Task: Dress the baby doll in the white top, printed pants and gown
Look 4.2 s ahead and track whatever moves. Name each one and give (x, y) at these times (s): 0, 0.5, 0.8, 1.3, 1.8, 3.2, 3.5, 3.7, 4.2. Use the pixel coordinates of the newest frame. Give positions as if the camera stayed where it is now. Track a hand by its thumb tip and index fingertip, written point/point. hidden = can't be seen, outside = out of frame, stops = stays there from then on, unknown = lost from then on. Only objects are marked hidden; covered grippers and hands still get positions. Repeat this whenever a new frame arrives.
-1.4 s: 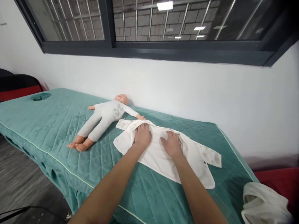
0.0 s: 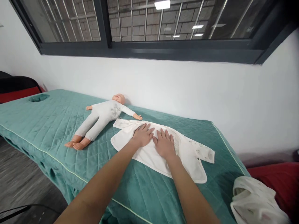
baby doll: (107, 111) (107, 111) (107, 111) (107, 111) (110, 109) (160, 132) (159, 133) (158, 135) (165, 138)
white baby top: (156, 149) (157, 148) (156, 148) (156, 147) (156, 147) (156, 147) (156, 147) (186, 164) (146, 147)
left hand: (153, 133)/(154, 128) (152, 133)/(152, 127) (152, 133)/(152, 128) (117, 124)/(120, 121) (93, 109)/(98, 112) (143, 130)/(145, 129) (139, 130)/(139, 126) (138, 128)/(139, 127) (133, 124)/(134, 125)
right hand: (155, 136)/(158, 130) (155, 136)/(160, 131) (154, 136)/(158, 131) (137, 120)/(139, 114) (116, 96)/(126, 97) (165, 114)/(174, 111) (153, 115)/(159, 110) (141, 121)/(142, 115) (142, 122)/(143, 118)

